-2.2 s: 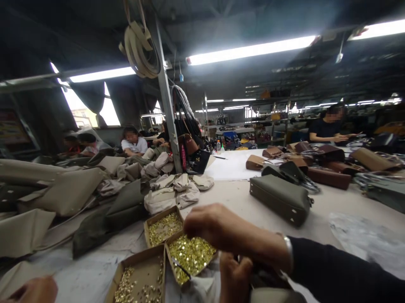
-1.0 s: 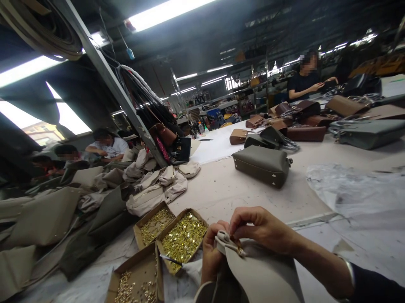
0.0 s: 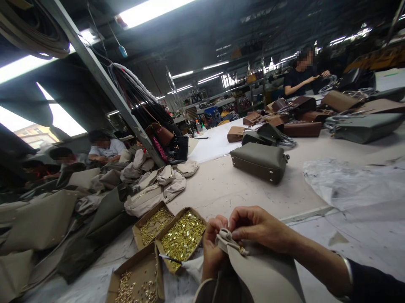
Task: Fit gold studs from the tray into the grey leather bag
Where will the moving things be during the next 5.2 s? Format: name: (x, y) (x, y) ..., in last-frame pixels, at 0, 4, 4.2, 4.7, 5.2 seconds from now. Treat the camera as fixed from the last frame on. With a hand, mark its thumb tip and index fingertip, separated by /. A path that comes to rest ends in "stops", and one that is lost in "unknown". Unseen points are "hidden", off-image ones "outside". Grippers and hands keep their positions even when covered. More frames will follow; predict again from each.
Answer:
grey leather bag: (253, 274) (259, 257) (256, 284) outside outside
right hand: (232, 240)/(233, 233) (236, 230)/(246, 236) (236, 230)/(248, 239) (257, 246)/(258, 248) outside

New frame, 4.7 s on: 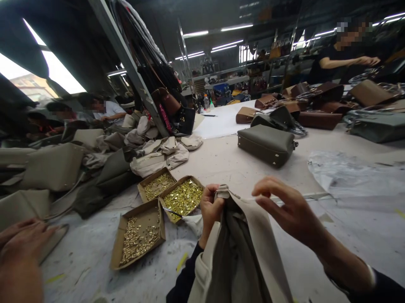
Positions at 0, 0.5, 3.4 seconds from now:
grey leather bag: (239, 257) (271, 251) (283, 273)
left hand: (224, 195)/(218, 192) (221, 191)/(213, 188) (251, 224)/(257, 226)
right hand: (260, 206)/(258, 209) (321, 280)/(303, 262) (321, 203)/(309, 227)

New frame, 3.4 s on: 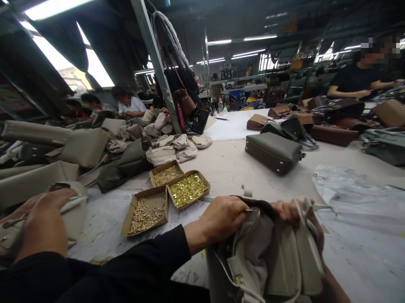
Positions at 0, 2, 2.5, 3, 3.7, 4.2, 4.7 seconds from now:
grey leather bag: (266, 257) (232, 218) (222, 200) (194, 204) (186, 203) hidden hidden
left hand: (244, 214)/(249, 218) (231, 212)/(237, 212) (233, 210)/(235, 207) (195, 192)/(188, 210) (92, 166)/(93, 186) unknown

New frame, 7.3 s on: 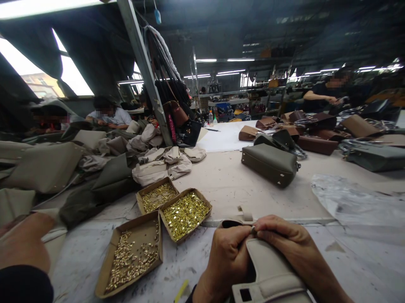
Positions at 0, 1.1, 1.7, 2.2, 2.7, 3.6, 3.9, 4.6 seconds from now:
grey leather bag: (266, 274) (271, 274) (270, 281) (288, 290) (303, 296) outside outside (283, 281)
left hand: (255, 238)/(263, 249) (252, 254)/(265, 245) (243, 232)/(251, 218) (251, 222)/(248, 219) (273, 230)/(261, 233) (280, 227)/(269, 226) (261, 231)/(251, 231) (250, 230)/(242, 233)
right hand: (257, 232)/(257, 232) (258, 238)/(257, 241) (267, 238)/(267, 241) (291, 238)/(287, 239) (299, 236)/(293, 236) unknown

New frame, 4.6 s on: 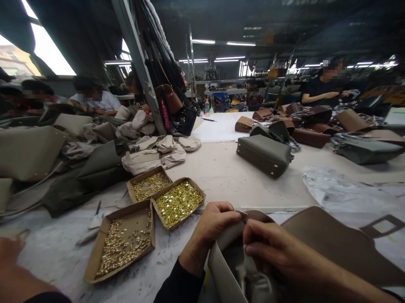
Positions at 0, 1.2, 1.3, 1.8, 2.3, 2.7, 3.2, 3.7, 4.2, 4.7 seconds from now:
grey leather bag: (272, 265) (264, 267) (264, 267) (264, 268) (266, 269) (265, 273) (267, 274) (277, 272) (279, 267) (264, 264)
left hand: (242, 218)/(234, 221) (248, 223)/(240, 229) (248, 223)/(240, 229) (247, 222)/(240, 229) (248, 224)/(240, 229) (248, 226)/(240, 232) (250, 230)/(241, 236) (244, 246)/(252, 224) (242, 222)/(252, 218) (241, 226)/(250, 219)
right hand: (249, 244)/(253, 247) (256, 228)/(252, 235) (256, 228)/(251, 234) (255, 228)/(250, 234) (253, 227)/(253, 235) (257, 228)/(254, 218) (260, 233)/(257, 233) (262, 228)/(258, 228) (264, 223)/(262, 220) (256, 220)/(252, 216)

